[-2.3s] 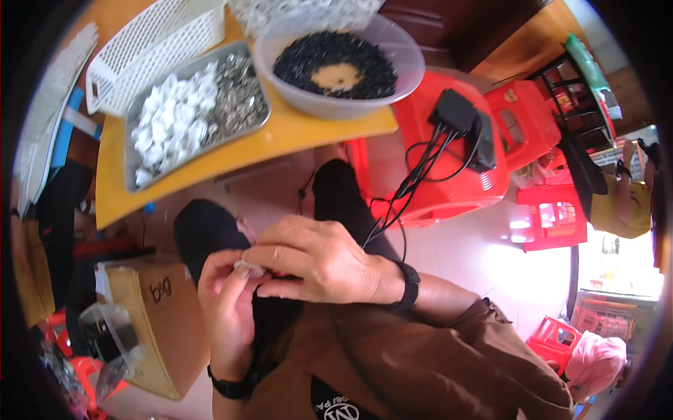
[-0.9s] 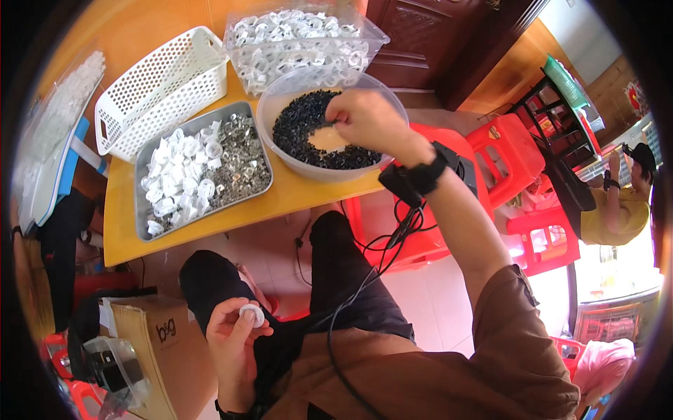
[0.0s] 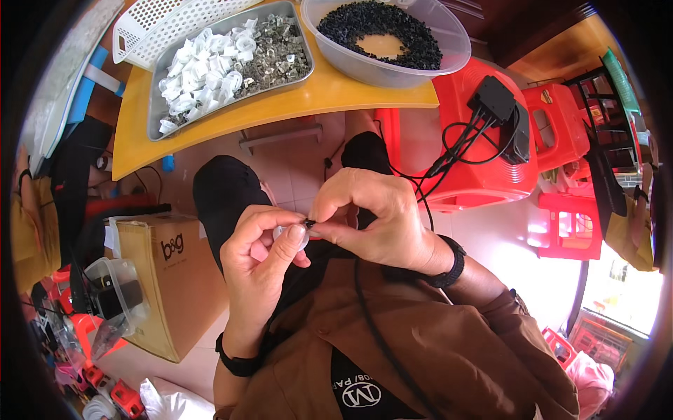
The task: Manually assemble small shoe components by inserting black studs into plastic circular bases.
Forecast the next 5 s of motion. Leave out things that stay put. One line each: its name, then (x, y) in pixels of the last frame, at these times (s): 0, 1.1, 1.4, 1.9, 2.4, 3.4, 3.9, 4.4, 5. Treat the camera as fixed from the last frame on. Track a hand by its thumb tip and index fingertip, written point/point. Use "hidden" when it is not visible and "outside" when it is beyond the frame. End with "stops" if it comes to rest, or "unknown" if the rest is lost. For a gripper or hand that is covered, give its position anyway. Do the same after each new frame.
white round plastic base: (291, 236) (287, 237) (293, 238) (296, 239) (294, 239) (292, 224) (293, 227) (301, 221) (304, 223)
small black stud: (308, 223) (294, 222) (299, 224) hidden hidden (313, 213) (305, 218) stops
left hand: (300, 229)/(301, 218) (290, 226)/(294, 219) (292, 225)/(299, 216) (293, 226)/(300, 217) (292, 224)/(303, 217) (298, 231)/(284, 201) (298, 230)/(283, 206) (305, 237)/(290, 206) (306, 236)/(293, 210)
right hand: (320, 226)/(326, 215) (318, 210)/(308, 199) (313, 225)/(303, 212) (309, 225)/(305, 212) (310, 226)/(306, 218) (327, 212)/(326, 207) (321, 221)/(321, 214) (321, 214)/(315, 207) (323, 212)/(318, 208)

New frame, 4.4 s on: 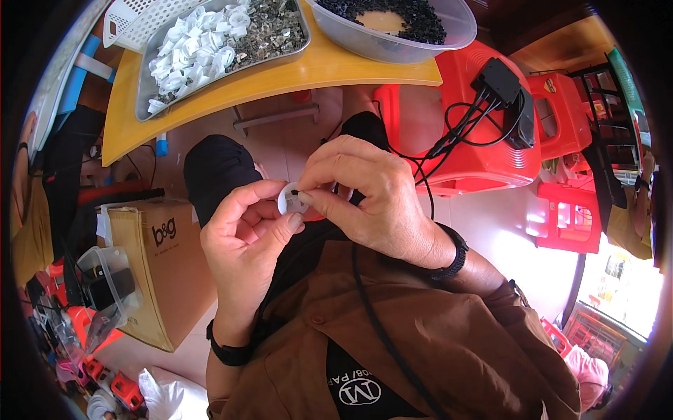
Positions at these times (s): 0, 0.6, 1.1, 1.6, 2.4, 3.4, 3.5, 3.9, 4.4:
small black stud: (294, 192) (295, 194) (292, 190) (288, 193) (282, 192) (286, 196) (286, 198) (287, 206) (283, 194)
right hand: (315, 192)/(309, 184) (317, 190)/(312, 185) (312, 192)/(308, 181) (312, 193)/(304, 183) (300, 193)/(293, 182) (301, 195)/(299, 179) (300, 197)/(301, 180) (305, 202)/(300, 190) (301, 191)/(291, 176)

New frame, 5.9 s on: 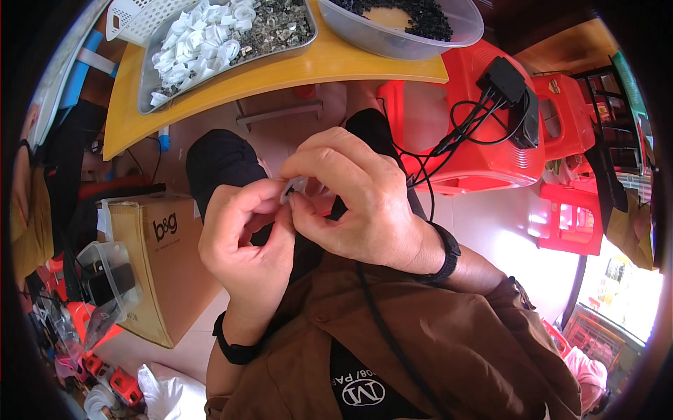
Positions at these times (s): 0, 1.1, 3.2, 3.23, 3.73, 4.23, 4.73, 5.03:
white round plastic base: (293, 189) (292, 184) (283, 184) (283, 184) (293, 192) (310, 191) (287, 194) (286, 200)
small black stud: (289, 191) (288, 186) (277, 182) (277, 182) (289, 192) hidden hidden hidden
left hand: (291, 201)/(278, 183) (284, 196)/(275, 179) (272, 194)/(266, 175) (274, 195)/(266, 174) (289, 204)/(277, 186) (295, 203)/(289, 194) (286, 200)/(273, 183) (284, 207)/(269, 187)
right hand: (306, 190)/(294, 172) (298, 183)/(302, 169) (301, 186)/(296, 166) (302, 187)/(295, 165) (303, 190)/(295, 173) (313, 191)/(310, 180) (303, 198)/(308, 180) (306, 213)/(302, 197)

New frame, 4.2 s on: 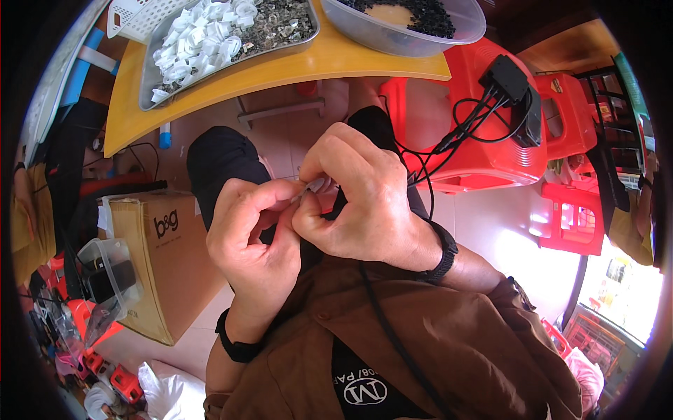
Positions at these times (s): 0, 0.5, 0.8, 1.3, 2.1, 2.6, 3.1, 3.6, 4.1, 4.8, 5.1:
white round plastic base: (312, 187) (289, 190) (288, 195) (293, 185) (272, 180) hidden hidden hidden hidden hidden hidden
white round plastic base: hidden hidden hidden hidden hidden hidden (247, 20) (239, 64) (257, 168) (244, 185) (232, 183)
left hand: (296, 199)/(291, 189) (288, 196)/(274, 179) (285, 203)/(271, 182) (267, 194)/(259, 166) (266, 183)/(254, 174) (240, 184)/(234, 175) (233, 176)/(229, 169) (227, 173)/(229, 164) (241, 178)/(255, 165) (226, 189)/(231, 174) (212, 189)/(215, 171)
right hand: (315, 187)/(312, 176) (305, 194)/(310, 176) (308, 209)/(304, 192) (315, 190)/(313, 169) (278, 168)/(276, 153) unknown

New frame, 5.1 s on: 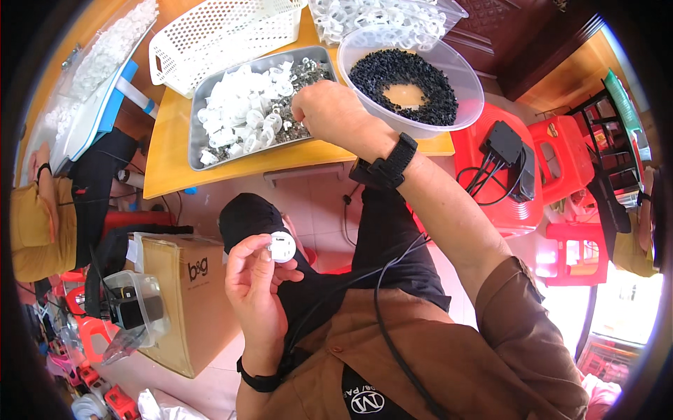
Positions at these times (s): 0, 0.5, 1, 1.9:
white round plastic base: (281, 247) (289, 246) (292, 242) (311, 248)
small metal clip: hidden hidden (313, 218) (316, 244)
left hand: (265, 250)/(266, 236) (272, 250)/(276, 233) (281, 250)/(276, 224) (297, 254)/(308, 232)
right hand: (308, 114)/(303, 114) (301, 97)/(295, 96) (315, 204)/(310, 200) (325, 233)/(318, 230)

